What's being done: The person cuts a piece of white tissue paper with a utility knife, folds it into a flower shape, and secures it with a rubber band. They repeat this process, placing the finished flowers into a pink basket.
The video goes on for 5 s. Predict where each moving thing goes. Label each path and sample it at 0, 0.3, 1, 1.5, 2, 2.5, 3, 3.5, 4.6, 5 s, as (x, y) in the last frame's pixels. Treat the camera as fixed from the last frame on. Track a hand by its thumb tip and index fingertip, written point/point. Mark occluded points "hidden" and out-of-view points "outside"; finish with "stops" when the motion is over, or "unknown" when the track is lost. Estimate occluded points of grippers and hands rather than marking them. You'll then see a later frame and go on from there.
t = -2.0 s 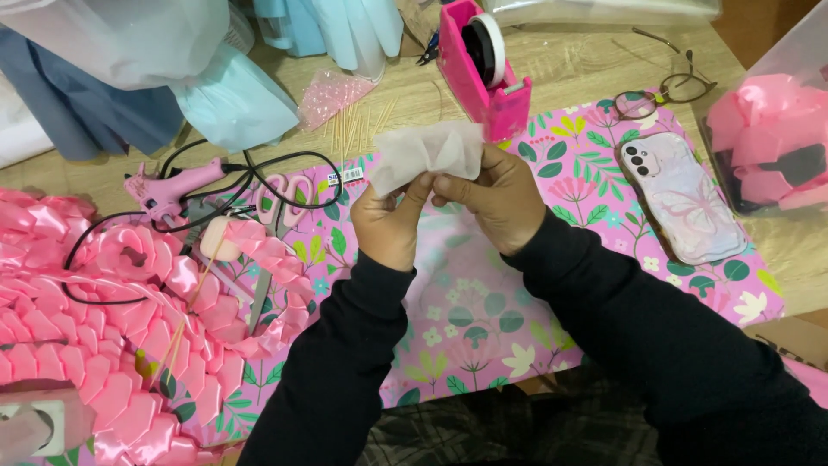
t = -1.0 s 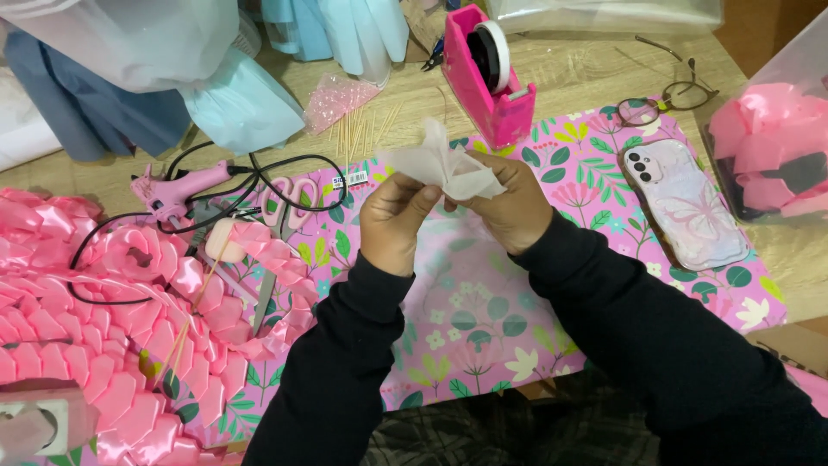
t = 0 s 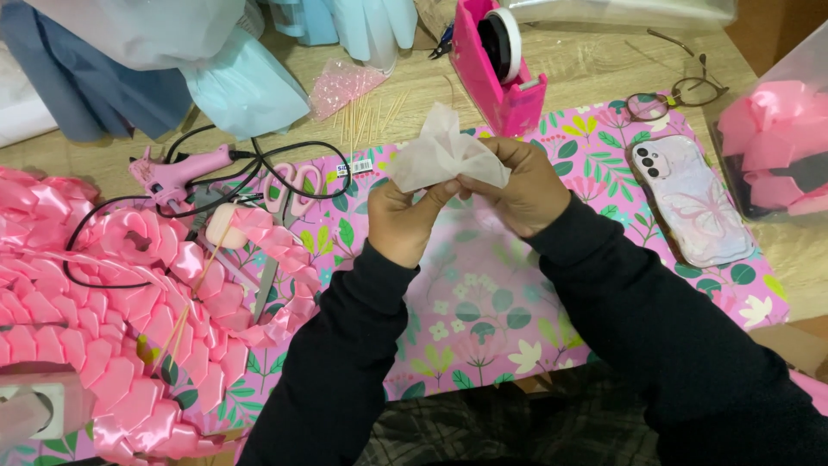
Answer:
white tissue paper flower: (445, 157) (447, 171) (458, 192) (443, 163) (445, 160) (410, 147) (424, 148) (428, 149) (436, 163) (420, 154)
left hand: (468, 181)/(460, 168) (484, 196)/(464, 173) (468, 203)/(458, 212) (437, 176)/(432, 191) (442, 177)/(432, 184) (440, 163)/(426, 166) (447, 167)/(437, 174) (452, 168)/(441, 167) (454, 174)/(443, 168) (444, 169)/(435, 176)
right hand: (456, 178)/(471, 175) (460, 194)/(466, 172) (470, 200)/(450, 166) (484, 164)/(470, 129) (503, 136)/(494, 104) (440, 185)/(441, 163) (449, 169)/(443, 166) (449, 166)/(445, 163) (456, 183)/(451, 179) (443, 177)/(446, 164)

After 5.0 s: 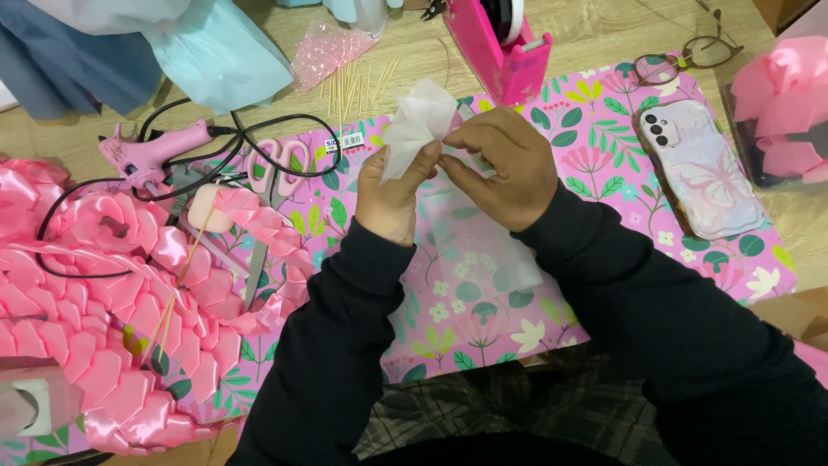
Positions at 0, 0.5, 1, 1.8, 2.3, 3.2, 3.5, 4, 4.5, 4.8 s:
white tissue paper flower: (417, 127) (421, 127) (434, 136) (399, 134) (413, 135) (401, 130) (400, 134) (399, 134) (392, 134) (403, 129)
left hand: (443, 143)/(434, 152) (446, 144)/(436, 149) (446, 147)/(442, 143) (425, 147)/(415, 132) (433, 142)/(425, 132) (433, 144)/(418, 133) (433, 137)/(415, 139) (427, 143)/(414, 140) (418, 142)/(417, 137) (428, 147)/(420, 136)
right hand: (442, 152)/(446, 138) (451, 143)/(449, 143) (455, 157)/(458, 160) (548, 12)/(552, 19) (536, 17)/(539, 29) (546, 49)/(551, 57) (536, 57)/(541, 62) (541, 59)/(543, 66) (543, 48)/(547, 60) (467, 116)/(466, 121)

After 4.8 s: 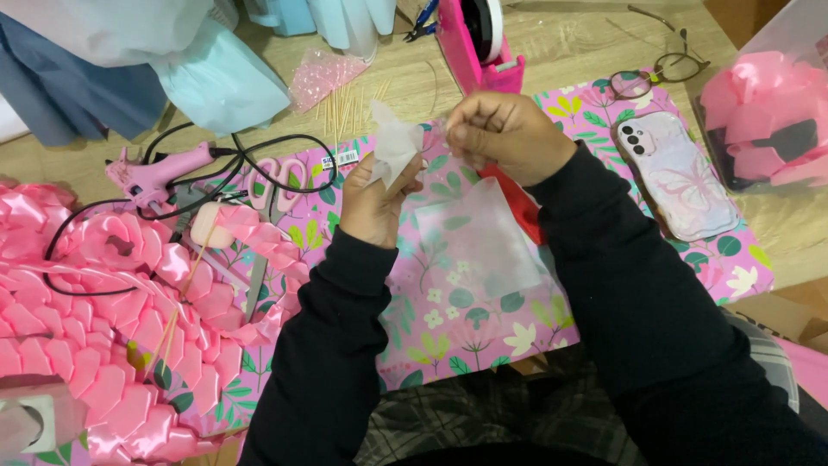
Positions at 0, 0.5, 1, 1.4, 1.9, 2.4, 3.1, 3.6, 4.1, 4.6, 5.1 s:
white tissue paper flower: (395, 145) (413, 145) (418, 144) (411, 147) (417, 148) (421, 129) (414, 152) (424, 153) (436, 120) (425, 119) (429, 134)
left hand: (419, 161)/(411, 152) (437, 166)/(422, 156) (436, 173)/(422, 167) (427, 168)/(418, 159) (428, 176)/(418, 167) (426, 165)/(419, 166) (430, 177)/(421, 162) (432, 169)/(427, 158) (427, 156)/(421, 155) (431, 153)/(425, 158) (437, 155)/(423, 152)
right hand: (453, 132)/(452, 136) (437, 168)/(442, 174) (433, 174)/(440, 176) (442, 166)/(447, 170) (440, 171)/(443, 176) (433, 163)/(442, 161) (439, 170)/(435, 168) (426, 176)/(424, 147) (423, 162)/(429, 145) (415, 165)/(427, 154) (427, 155)/(442, 153)

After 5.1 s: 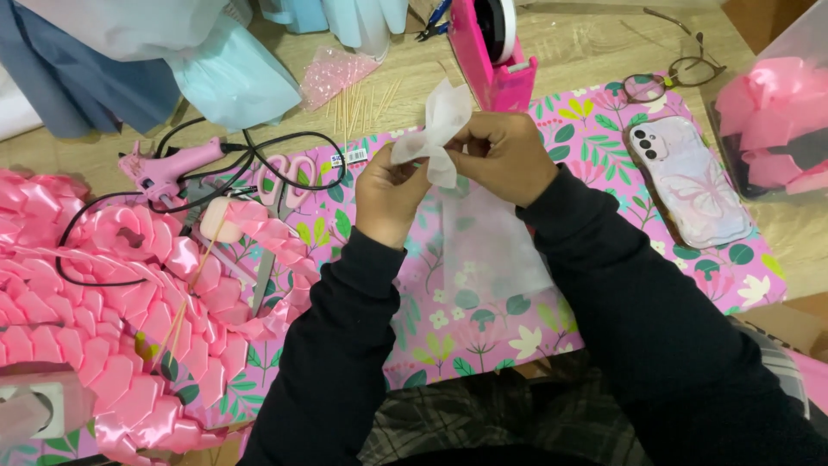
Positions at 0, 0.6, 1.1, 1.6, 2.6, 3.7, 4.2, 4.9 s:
white tissue paper flower: (436, 133) (414, 133) (424, 152) (427, 138) (433, 114) (428, 119) (414, 122) (433, 123)
left hand: (444, 154)/(430, 151) (425, 159)/(420, 151) (432, 164)/(426, 149) (431, 160)/(423, 149) (432, 151)/(436, 148) (421, 156)/(431, 172) (422, 150)/(426, 156) (430, 155)/(425, 154)
right hand: (434, 155)/(449, 153) (432, 161)/(432, 156) (425, 161)/(434, 153) (428, 157)/(434, 152) (443, 142)/(447, 140) (440, 153)/(445, 146) (431, 163)/(431, 151) (419, 163)/(423, 149)

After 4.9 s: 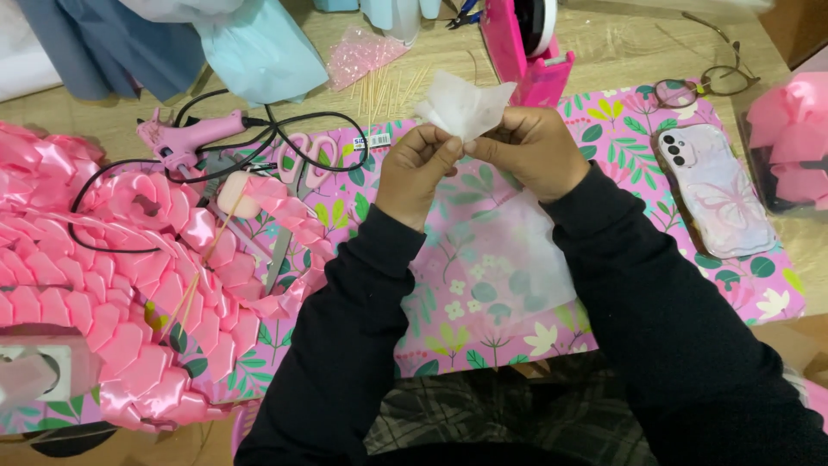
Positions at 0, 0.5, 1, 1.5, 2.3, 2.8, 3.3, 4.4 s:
white tissue paper flower: (464, 107) (467, 108) (439, 106) (436, 122) (447, 109) (432, 116) (437, 110) (470, 112)
left hand: (457, 140)/(451, 140) (467, 142)/(457, 139) (443, 137)/(444, 137) (459, 145)/(445, 141) (470, 137)/(463, 130) (454, 142)/(448, 130) (456, 140)/(449, 140) (472, 158)/(468, 139)
right hand: (449, 146)/(454, 132) (463, 140)/(475, 133) (462, 134)/(460, 125) (460, 138)/(464, 128) (458, 134)/(470, 131) (457, 135)/(459, 127) (453, 141)/(460, 131) (476, 133)/(474, 123)

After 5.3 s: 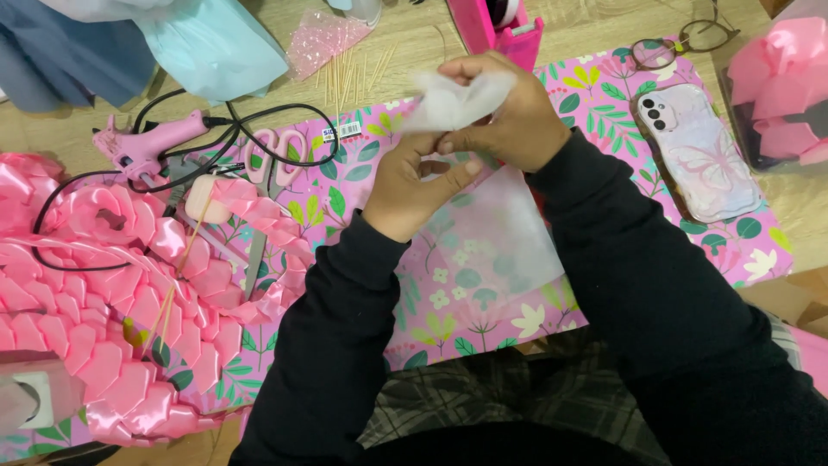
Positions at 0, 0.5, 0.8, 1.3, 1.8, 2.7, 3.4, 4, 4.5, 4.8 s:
white tissue paper flower: (452, 104) (451, 127) (426, 112) (386, 111) (389, 91) (208, 463) (290, 465) (313, 444) (316, 447) (304, 451)
left hand: (476, 166)/(465, 123) (462, 148)/(460, 144) (439, 135)/(443, 123) (410, 123)/(417, 127) (406, 120)/(389, 117) outside outside (329, 446)/(320, 435) (346, 458)/(326, 439) (336, 458)/(321, 446)
right hand: (440, 147)/(446, 76) (440, 126)/(445, 69) (428, 155)/(471, 24) (443, 159)/(483, 55) (442, 155)/(490, 42) unknown

